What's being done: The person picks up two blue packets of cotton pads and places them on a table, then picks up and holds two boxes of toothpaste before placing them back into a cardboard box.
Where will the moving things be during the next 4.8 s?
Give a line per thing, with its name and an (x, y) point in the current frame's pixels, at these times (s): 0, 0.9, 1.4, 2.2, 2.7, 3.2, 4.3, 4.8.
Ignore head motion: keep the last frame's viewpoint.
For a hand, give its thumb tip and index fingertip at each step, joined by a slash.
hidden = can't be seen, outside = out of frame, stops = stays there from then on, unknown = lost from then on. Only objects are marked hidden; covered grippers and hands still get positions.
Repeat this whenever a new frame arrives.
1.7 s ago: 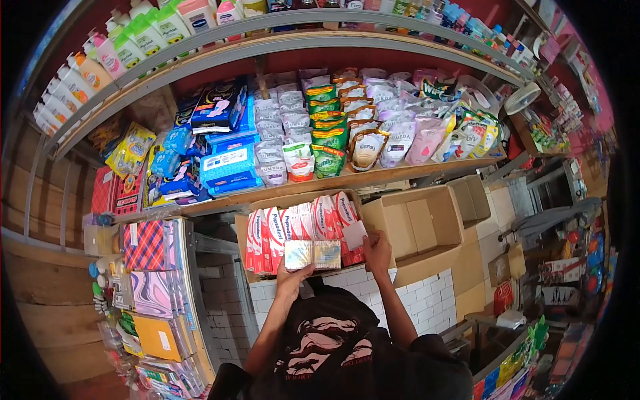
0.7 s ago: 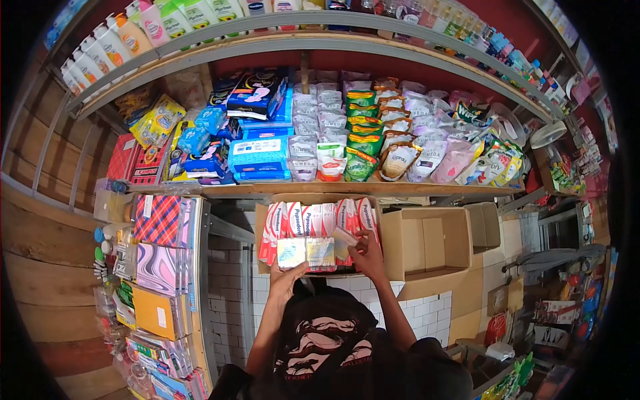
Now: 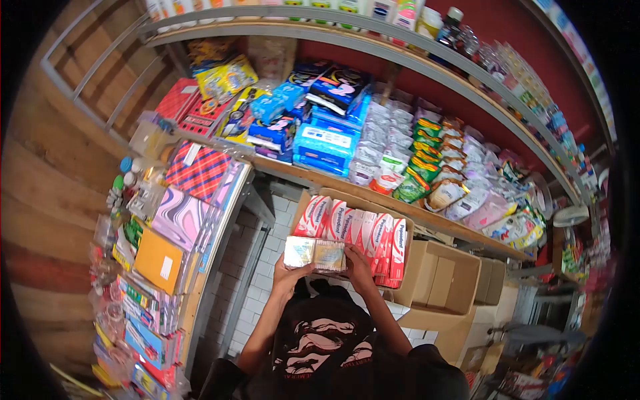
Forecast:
small clear packet of cotton buds: (329, 256) (284, 305) (248, 368) outside outside outside outside outside
small clear packet of cotton buds: (299, 252) (264, 325) (244, 377) hidden hidden hidden hidden hidden
left hand: (313, 266)/(304, 251) (267, 328)/(264, 322) (246, 379)/(245, 373) outside outside outside outside outside
right hand: (348, 249)/(341, 247) (289, 297)/(285, 293) (246, 362)/(243, 357) outside outside outside outside outside

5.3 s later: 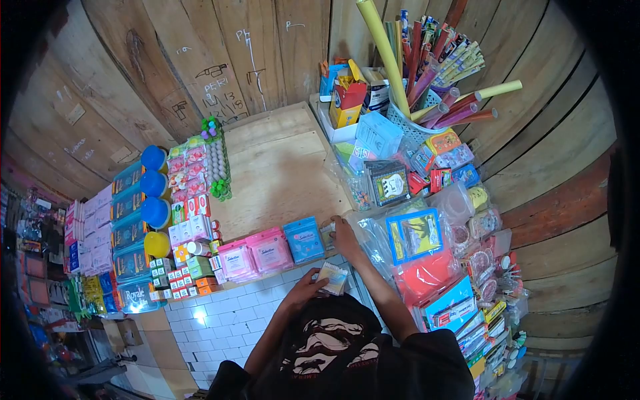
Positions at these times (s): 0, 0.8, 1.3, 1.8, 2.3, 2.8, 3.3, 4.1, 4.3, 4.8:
small clear packet of cotton buds: (333, 278) (336, 278) (337, 270) (338, 263) (351, 230) (332, 233) (331, 236) (326, 235) (326, 235) hidden
small clear packet of cotton buds: hidden hidden hidden (319, 263) (322, 272) (322, 273) (322, 270) (346, 237) (341, 231) (331, 235)
left hand: (327, 280)/(326, 273) (329, 280)/(329, 273) (332, 278)/(331, 266) (327, 269)/(327, 260) (319, 275)/(319, 268) (319, 277)/(319, 269) (318, 274)/(319, 266) (337, 264)/(331, 250) (343, 263)/(330, 247) (343, 261)/(331, 246)
right hand: (333, 234)/(334, 218) (333, 238)/(339, 218) (342, 253)/(347, 243) (343, 266)/(346, 256) (361, 231)/(363, 223) (341, 231)/(343, 224) (340, 234)/(341, 224) (356, 238)/(357, 229) (351, 231)/(353, 220) (342, 232)/(341, 225)

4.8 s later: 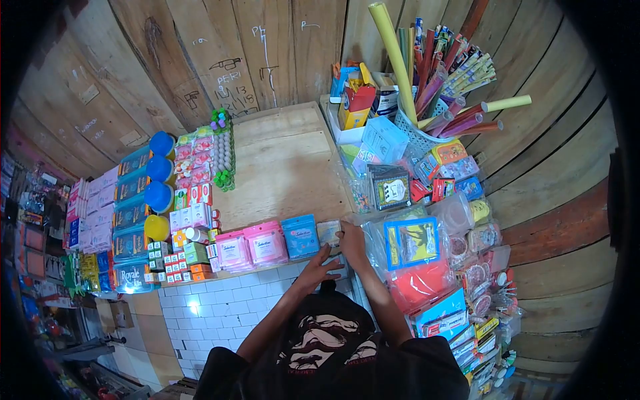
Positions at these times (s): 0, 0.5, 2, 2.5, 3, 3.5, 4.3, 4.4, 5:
left hand: (337, 260)/(327, 245) (336, 265)/(335, 254) (310, 300)/(306, 296) (320, 331)/(320, 326) (333, 352)/(333, 349) (359, 377)/(360, 374) outside outside outside
right hand: (339, 233)/(339, 225) (341, 233)/(342, 225) (296, 363)/(287, 366) (275, 375)/(270, 374) outside outside outside outside outside

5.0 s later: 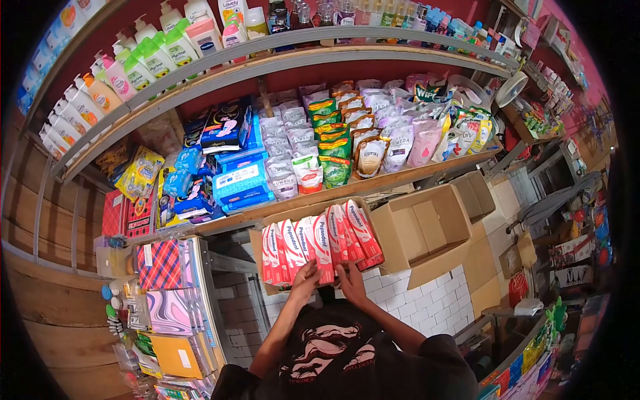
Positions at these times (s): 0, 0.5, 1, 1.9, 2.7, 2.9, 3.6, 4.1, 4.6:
red and white Pepsodent toothpaste box: (322, 248) (313, 255) (308, 258) (303, 258) (293, 262) (290, 263) (287, 280) (280, 328) (304, 388)
red and white Pepsodent toothpaste box: (334, 240) (334, 240) (320, 235) (317, 249) (307, 261) (301, 262) (287, 273) (276, 336) outside
left hand: (322, 270)/(319, 259) (307, 282)/(305, 268) (299, 285)/(299, 271) (292, 284)/(294, 272) (277, 291)/(279, 274) (275, 293)/(275, 275) (292, 309)/(280, 291) (300, 356)/(280, 347) outside
right hand: (337, 269)/(339, 262) (319, 265)/(324, 259) (313, 266)/(324, 251) (313, 266)/(326, 259) (310, 272)/(309, 265) (307, 276)/(305, 269) (304, 284)/(299, 275) (297, 334)/(288, 325) (316, 396)/(303, 393)

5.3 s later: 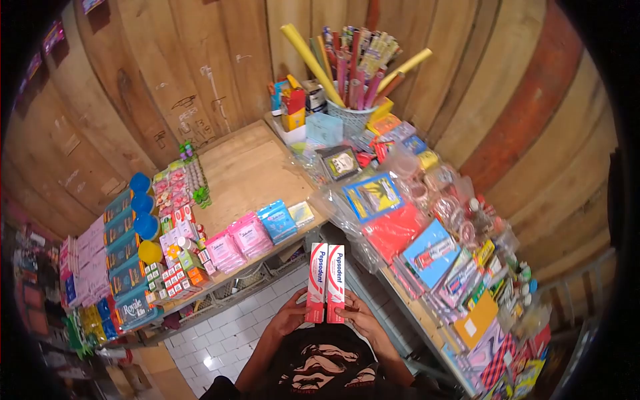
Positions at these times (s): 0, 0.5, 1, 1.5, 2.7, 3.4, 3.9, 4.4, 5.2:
red and white Pepsodent toothpaste box: (317, 282) (291, 239) (262, 194) (258, 186) (262, 182) (259, 187) (259, 186) (263, 158) (269, 138)
red and white Pepsodent toothpaste box: (336, 283) (304, 221) (269, 164) (267, 153) (267, 142) (264, 128) (263, 126) (261, 115) hidden
left hand: (309, 309)/(311, 289) (291, 260)/(286, 244) (260, 204)/(258, 195) (256, 195)/(253, 189) (262, 190)/(258, 183) (259, 197)/(256, 189) (260, 194)/(256, 188) (264, 162)/(260, 159) (280, 155)/(272, 153)
right hand: (337, 311)/(337, 291) (318, 250)/(314, 235) (280, 186)/(277, 176) (272, 167)/(268, 159) (275, 168)/(273, 159) (271, 148)/(269, 143) (270, 150)/(267, 142) (268, 161)/(265, 138) (281, 157)/(275, 141)

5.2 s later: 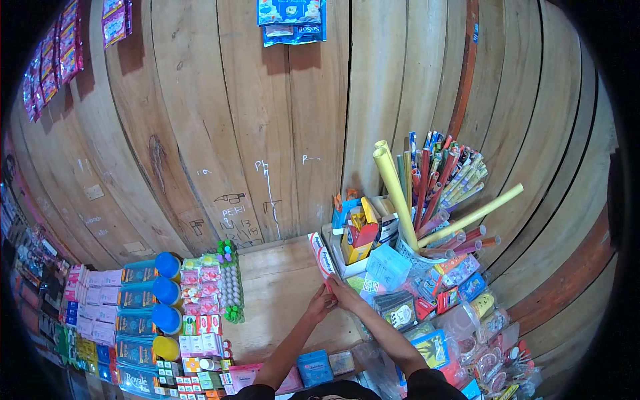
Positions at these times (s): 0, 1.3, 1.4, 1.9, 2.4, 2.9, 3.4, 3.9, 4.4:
left hand: (333, 295)/(324, 284) (330, 287)/(325, 279) (327, 290)/(325, 282) (315, 328)/(322, 325) (336, 395)/(339, 398) outside outside outside outside
right hand: (334, 297)/(331, 278) (330, 269)/(324, 254) (332, 271)/(325, 255) (323, 319)/(324, 307) (337, 384)/(336, 386) outside outside outside outside

